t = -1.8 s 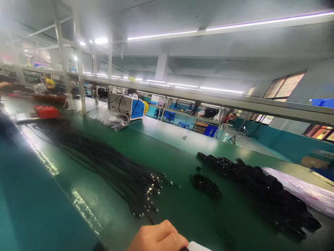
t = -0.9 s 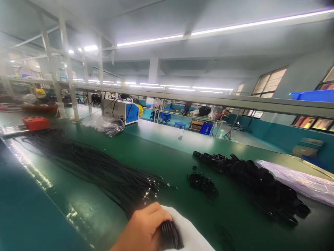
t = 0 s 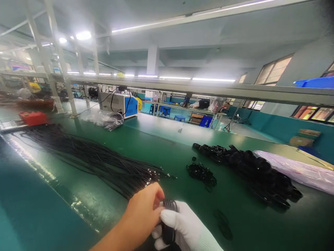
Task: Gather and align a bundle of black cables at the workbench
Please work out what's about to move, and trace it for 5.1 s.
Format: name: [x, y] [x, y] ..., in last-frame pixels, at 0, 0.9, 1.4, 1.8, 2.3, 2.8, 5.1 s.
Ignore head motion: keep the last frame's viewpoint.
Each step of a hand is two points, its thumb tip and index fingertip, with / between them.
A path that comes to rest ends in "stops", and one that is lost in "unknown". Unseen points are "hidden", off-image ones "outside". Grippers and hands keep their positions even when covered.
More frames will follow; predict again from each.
coiled black cable bundle: [169, 220] [170, 218] [174, 217] [174, 225] [176, 223] [183, 225] [183, 212]
left hand: [159, 210]/[162, 204] [158, 207]/[168, 206] [164, 227]/[167, 222] [161, 219]/[168, 222] [164, 217]/[172, 216] [171, 210]/[172, 209] [180, 231]/[186, 205]
right hand: [163, 212]/[157, 213] [161, 229]/[162, 226] [168, 208]/[164, 211] [170, 224]/[160, 224] [172, 223]/[162, 220] [180, 225]/[169, 223] [177, 222]/[176, 193]

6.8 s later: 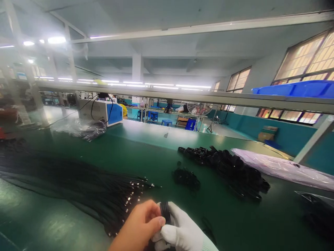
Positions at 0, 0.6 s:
coiled black cable bundle: [165, 216] [161, 222]
left hand: [163, 219]/[160, 220] [150, 219]/[162, 208]
right hand: [162, 231]/[158, 216] [161, 242]/[153, 217]

